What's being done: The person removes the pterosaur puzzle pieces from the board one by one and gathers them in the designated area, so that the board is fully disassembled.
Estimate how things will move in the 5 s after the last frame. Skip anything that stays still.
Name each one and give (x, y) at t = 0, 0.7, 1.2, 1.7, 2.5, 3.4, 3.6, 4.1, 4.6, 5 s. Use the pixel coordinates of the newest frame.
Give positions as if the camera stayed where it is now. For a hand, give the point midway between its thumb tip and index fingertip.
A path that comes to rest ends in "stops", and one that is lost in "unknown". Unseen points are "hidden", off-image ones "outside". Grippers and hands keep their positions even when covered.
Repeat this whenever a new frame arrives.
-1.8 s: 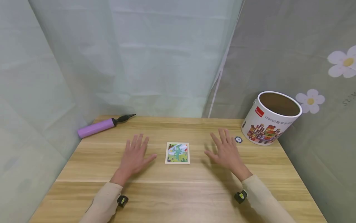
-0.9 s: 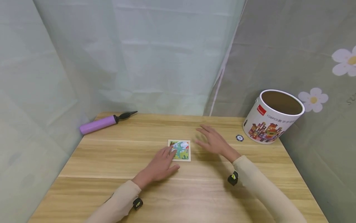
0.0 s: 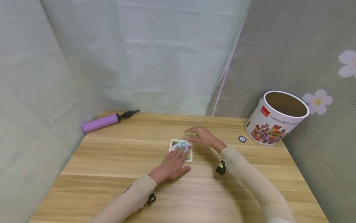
dark green and white corner puzzle piece: (175, 144) (175, 144) (175, 144) (175, 144) (175, 143) (175, 142) (176, 143) (196, 138) (205, 143) (206, 143)
right hand: (180, 136) (170, 141) (168, 143) (168, 143) (168, 143) (167, 141) (169, 138) (191, 135) (200, 139) (200, 141)

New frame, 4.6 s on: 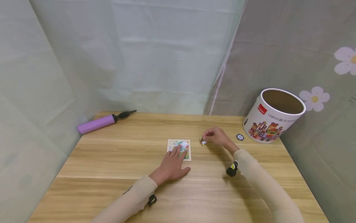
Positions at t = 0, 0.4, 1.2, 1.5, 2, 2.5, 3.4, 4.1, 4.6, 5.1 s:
teal and white edge puzzle piece: (179, 144) (179, 144) (179, 144) (179, 144) (179, 144) (178, 145) (178, 144) (178, 144) (180, 143) (202, 139)
right hand: (197, 139) (198, 140) (187, 137) (176, 138) (169, 142) (169, 144) (168, 143) (169, 142) (171, 139) (194, 134)

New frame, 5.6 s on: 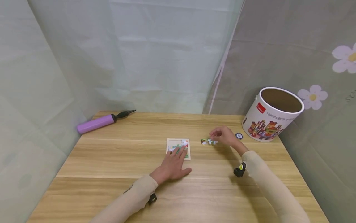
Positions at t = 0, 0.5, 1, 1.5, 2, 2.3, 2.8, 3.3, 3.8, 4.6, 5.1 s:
white and red corner puzzle piece: (185, 143) (185, 143) (185, 143) (185, 143) (185, 143) (185, 143) (185, 144) (185, 142) (204, 139) (225, 141) (224, 143)
right hand: (205, 137) (206, 139) (202, 135) (184, 138) (177, 142) (176, 144) (176, 145) (179, 139) (198, 135) (220, 137) (217, 140)

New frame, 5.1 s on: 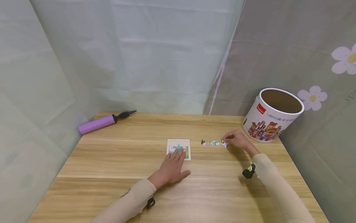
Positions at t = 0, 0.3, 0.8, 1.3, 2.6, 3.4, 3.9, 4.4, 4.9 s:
pale blue and white edge puzzle piece: (172, 149) (172, 149) (172, 149) (172, 149) (172, 149) (172, 150) (172, 149) (186, 144) (203, 148)
right hand: (218, 140) (219, 137) (205, 137) (188, 139) (164, 147) (164, 147) (163, 147) (177, 141) (194, 145)

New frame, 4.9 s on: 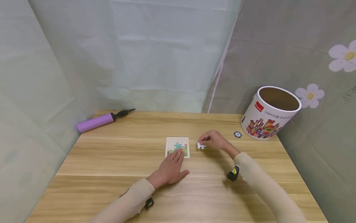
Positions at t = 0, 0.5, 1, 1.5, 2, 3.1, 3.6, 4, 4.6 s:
right hand: (193, 143) (197, 146) (196, 146) (194, 140) (185, 140) (171, 142) stops

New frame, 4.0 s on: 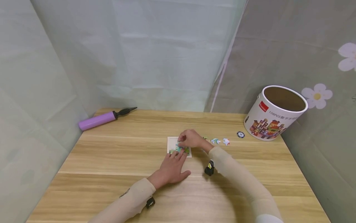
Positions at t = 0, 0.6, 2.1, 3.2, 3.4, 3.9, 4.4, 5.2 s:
teal center puzzle piece: (179, 148) (179, 148) (207, 144) (217, 151) (217, 151) (217, 151) (217, 151) hidden
right hand: (172, 145) (172, 145) (201, 139) (210, 147) (210, 146) (204, 137) (187, 139) (177, 146)

